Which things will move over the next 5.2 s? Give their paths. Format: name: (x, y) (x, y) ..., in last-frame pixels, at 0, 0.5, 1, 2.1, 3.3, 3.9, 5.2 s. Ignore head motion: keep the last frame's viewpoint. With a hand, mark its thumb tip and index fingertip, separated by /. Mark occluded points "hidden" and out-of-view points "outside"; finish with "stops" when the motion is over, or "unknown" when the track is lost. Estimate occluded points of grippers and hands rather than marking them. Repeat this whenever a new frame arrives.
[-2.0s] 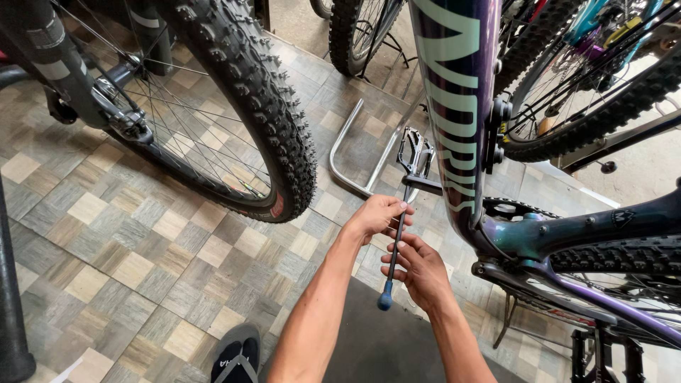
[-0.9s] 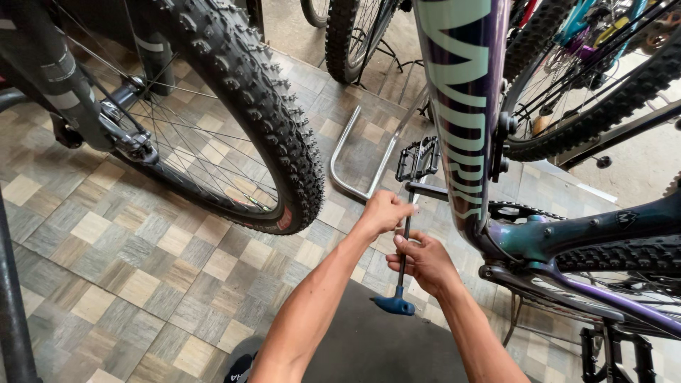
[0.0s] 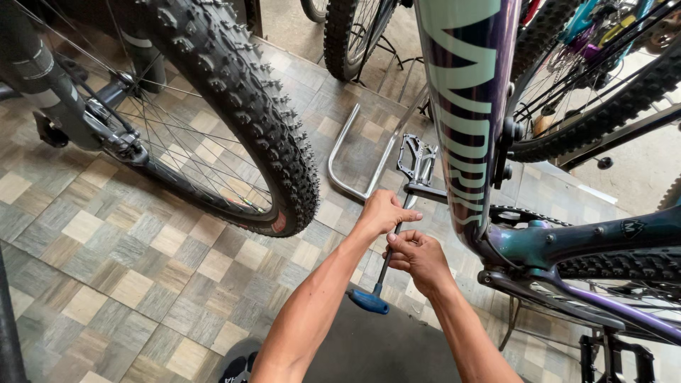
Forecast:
blue T-handle hex wrench: (384, 270) (396, 264) (397, 260) (391, 264) (414, 315) (577, 369) (486, 369)
black platform pedal: (413, 157) (420, 154) (419, 152) (419, 152) (367, 163) (362, 237) (362, 342)
black platform pedal: (617, 361) (617, 361) (617, 361) (617, 361) (617, 361) (586, 356) (411, 312)
black bicycle crankset: (427, 193) (427, 193) (427, 193) (427, 193) (427, 193) (514, 290) (454, 277)
left hand: (420, 217)/(394, 215) (426, 156)/(402, 157) (430, 155)/(416, 156) (428, 151)/(417, 155) (354, 161)/(373, 162) (353, 240)/(358, 235) (411, 304)/(402, 308)
right hand: (392, 234)/(395, 241) (403, 232)/(400, 238) (408, 232)/(394, 231) (407, 224)/(395, 227) (404, 286)/(396, 290) outside/(588, 363) (488, 345)/(489, 326)

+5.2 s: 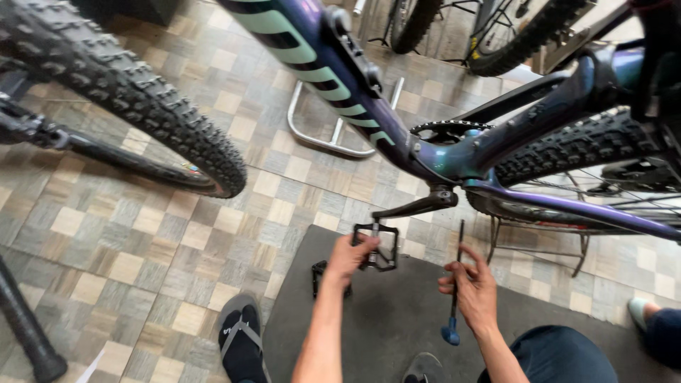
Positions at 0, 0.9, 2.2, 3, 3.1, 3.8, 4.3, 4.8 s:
blue T-handle hex wrench: (456, 287) (424, 274) (372, 167) (367, 156) (369, 160) (368, 161) (368, 163) (364, 159)
black platform pedal: (376, 247) (352, 242) stops
left hand: (379, 239)/(372, 244) (352, 233)/(350, 233) (363, 177)/(373, 185) (372, 186)/(364, 193) (375, 189)/(359, 194) (369, 183)/(367, 188) (373, 184)/(363, 187) (362, 187)/(366, 193)
right hand: (456, 265)/(459, 248) (408, 263)/(397, 261) (373, 150)/(364, 153) (367, 151)/(371, 152) (368, 153)/(373, 154) (372, 148)/(364, 147) (372, 150)/(367, 150) (453, 191)/(440, 183)

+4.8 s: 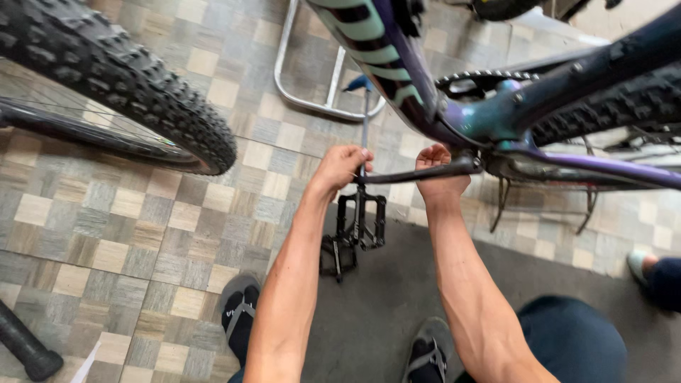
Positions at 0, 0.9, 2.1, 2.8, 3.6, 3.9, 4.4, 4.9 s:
blue T-handle hex wrench: (365, 122) (355, 126) (361, 136) (360, 131) (370, 131) stops
left hand: (364, 155)/(369, 161) (359, 148)/(365, 156) (360, 151)/(365, 159) (362, 151)/(367, 155) (366, 148)/(372, 161) (368, 160)/(372, 167) (361, 161)/(367, 170) (376, 218)/(365, 197)
right hand: (461, 154)/(448, 145) (626, 237)/(612, 248) (583, 218)/(571, 205) (422, 176)/(419, 181) (371, 127)/(356, 129) (368, 123)/(361, 129) (372, 114)/(366, 119) (367, 120)/(371, 121)

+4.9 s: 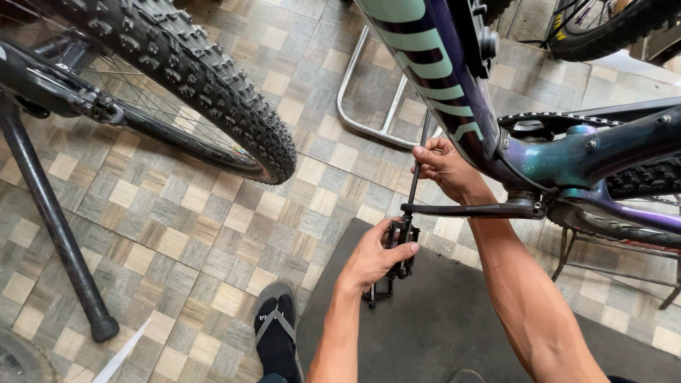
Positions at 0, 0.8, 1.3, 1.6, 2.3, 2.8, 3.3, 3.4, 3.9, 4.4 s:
blue T-handle hex wrench: (418, 160) (423, 154) (437, 166) (447, 189) (405, 279) (359, 351) hidden hidden hidden hidden
black platform pedal: (378, 289) (378, 289) (378, 289) (378, 289) (366, 292) outside hidden hidden hidden hidden
black platform pedal: (401, 248) (402, 248) (366, 262) (381, 280) (382, 296) (245, 373) hidden hidden hidden hidden
left hand: (416, 247)/(407, 225) (410, 243)/(409, 234) (364, 247)/(370, 244) (373, 270)/(371, 266) (385, 292)/(374, 290) (240, 357)/(241, 356) unknown
right hand: (420, 149)/(423, 150) (424, 148)/(426, 147) (455, 130)/(448, 129) (442, 191)/(437, 182) (387, 285)/(390, 281) (321, 350)/(337, 350) unknown

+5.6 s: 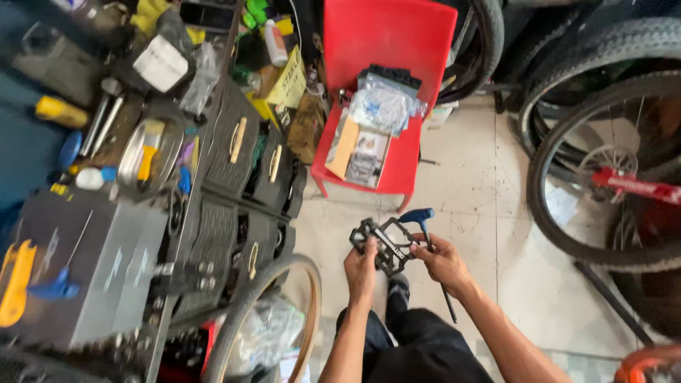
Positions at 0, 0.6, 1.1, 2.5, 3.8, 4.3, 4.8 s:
blue T-handle hex wrench: (433, 255) (405, 127) (394, 139) (409, 121) (416, 126) (391, 149) (376, 157)
black platform pedal: (368, 240) (347, 204) (371, 175) (371, 139) stops
black platform pedal: (394, 246) (389, 136) (373, 149) (395, 129) (400, 134) (372, 154) (368, 173)
pair of silver pedals: (363, 168) (363, 168) (363, 168) (363, 168) (372, 164) (350, 197) (356, 204)
clear plastic bag with blue R: (375, 112) (375, 112) (380, 125) (406, 109) stops
left hand: (371, 239)/(377, 246) (348, 198)/(354, 207) (368, 175)/(372, 177) (359, 164)/(350, 153) (372, 168)/(364, 160) (342, 198)/(333, 200) (344, 206)/(340, 209)
right hand: (411, 251)/(411, 242) (401, 131)/(406, 126) (385, 141)/(390, 139) (402, 132)/(405, 131) (408, 136)/(411, 137) (379, 150)/(378, 152) (372, 163)/(375, 161)

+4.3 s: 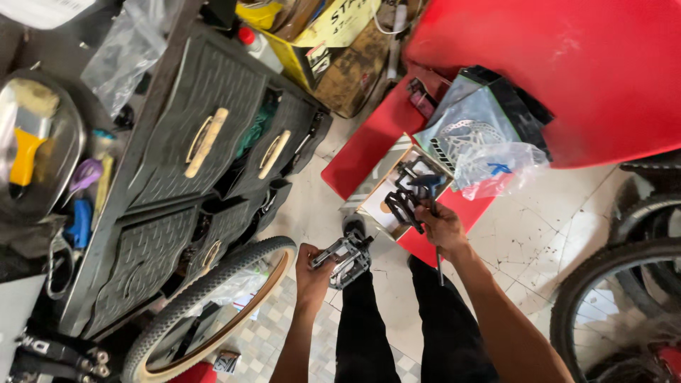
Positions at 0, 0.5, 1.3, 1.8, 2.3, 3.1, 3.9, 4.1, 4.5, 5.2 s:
blue T-handle hex wrench: (435, 226) (412, 202) (408, 203) (319, 268) (125, 327) outside outside stops
black platform pedal: (408, 207) (392, 212) (390, 212) hidden hidden hidden hidden hidden hidden hidden
pair of silver pedals: (345, 260) (342, 292) (334, 296) (264, 277) (91, 368) outside outside outside (4, 378) (14, 379)
left hand: (333, 258)/(322, 254) (326, 288)/(319, 290) (318, 297)/(313, 297) (243, 289)/(242, 284) outside/(84, 356) outside outside outside/(2, 380) outside/(17, 358) outside/(31, 356)
right hand: (418, 210)/(417, 208) (403, 205)/(409, 198) (400, 204)/(407, 196) (306, 274)/(301, 247) (130, 331)/(126, 305) outside outside outside outside outside

